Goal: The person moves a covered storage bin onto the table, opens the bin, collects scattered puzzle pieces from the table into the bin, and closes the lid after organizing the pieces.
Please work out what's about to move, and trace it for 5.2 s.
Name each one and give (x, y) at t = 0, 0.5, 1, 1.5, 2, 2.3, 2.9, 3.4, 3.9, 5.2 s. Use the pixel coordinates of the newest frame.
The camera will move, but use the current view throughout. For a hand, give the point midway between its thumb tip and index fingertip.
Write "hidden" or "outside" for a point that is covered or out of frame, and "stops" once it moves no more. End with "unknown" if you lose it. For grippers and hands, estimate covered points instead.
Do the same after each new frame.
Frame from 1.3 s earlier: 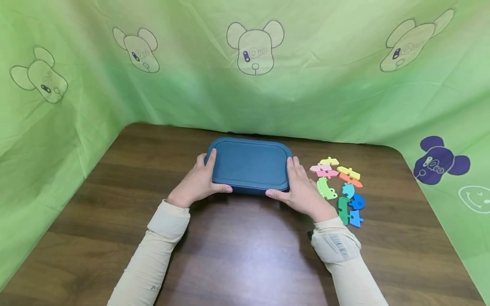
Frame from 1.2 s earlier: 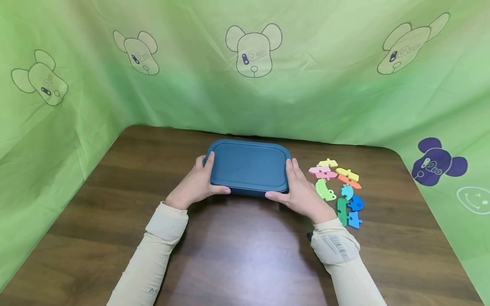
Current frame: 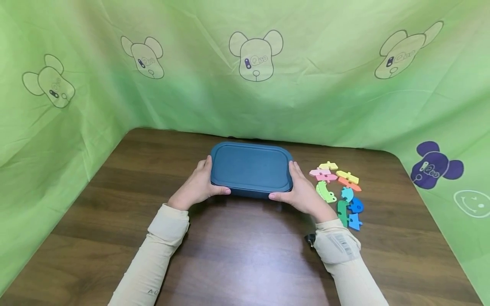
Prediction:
dark blue plastic lid: (251, 167) (253, 166) (253, 165) (252, 164) (252, 163) (252, 163) (252, 161) (246, 158) (234, 155) (187, 153)

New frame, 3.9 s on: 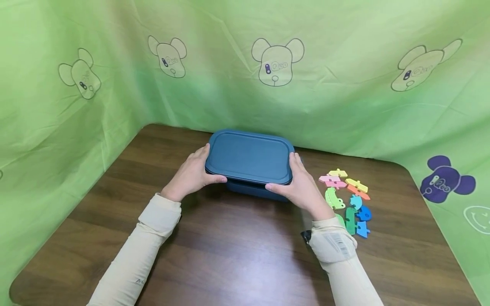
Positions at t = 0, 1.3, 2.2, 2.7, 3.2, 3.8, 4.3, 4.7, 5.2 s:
dark blue plastic lid: (250, 156) (206, 151) (175, 157) (168, 161) (169, 163) (174, 168) (176, 167) stops

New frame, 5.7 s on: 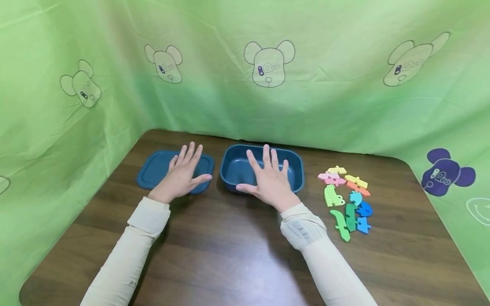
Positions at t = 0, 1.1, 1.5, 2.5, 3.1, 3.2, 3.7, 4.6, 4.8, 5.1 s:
yellow puzzle piece: (357, 181) (357, 181) (357, 181) (364, 189) (364, 191) (364, 192) (366, 193) (359, 175) (354, 172) (335, 172)
left hand: (219, 161) (248, 170) stops

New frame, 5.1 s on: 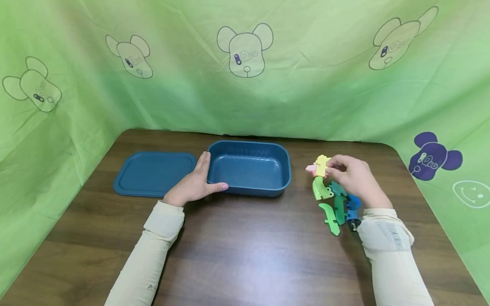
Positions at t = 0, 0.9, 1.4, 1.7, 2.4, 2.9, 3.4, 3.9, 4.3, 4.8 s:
yellow puzzle piece: (321, 167) (282, 166) (280, 167) (278, 165) (278, 165) (276, 165) (265, 180) stops
right hand: (339, 170) (302, 168) (302, 169) (301, 168) (301, 168) (300, 169) (301, 168) (302, 168) (326, 163) (354, 172)

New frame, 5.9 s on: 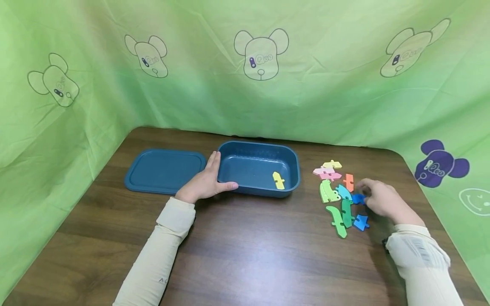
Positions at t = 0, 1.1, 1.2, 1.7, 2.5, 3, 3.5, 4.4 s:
rounded dark blue puzzle piece: (358, 199) (360, 199) (360, 199) (353, 180) (329, 165) (307, 159) (291, 157) (283, 154)
right hand: (375, 194) (384, 203) (384, 201) (375, 184) (352, 170) (329, 166) (313, 163) (304, 159)

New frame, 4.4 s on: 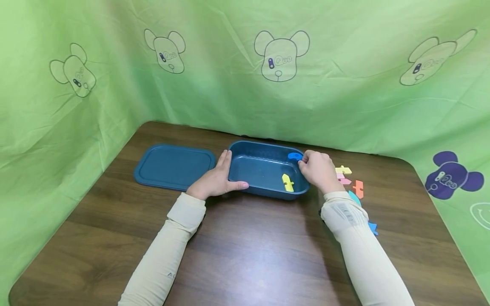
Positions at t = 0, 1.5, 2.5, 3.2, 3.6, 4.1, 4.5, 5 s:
rounded dark blue puzzle piece: (296, 156) (277, 171) stops
right hand: (316, 163) (314, 166) (344, 174) (360, 190) (369, 197) (377, 202) stops

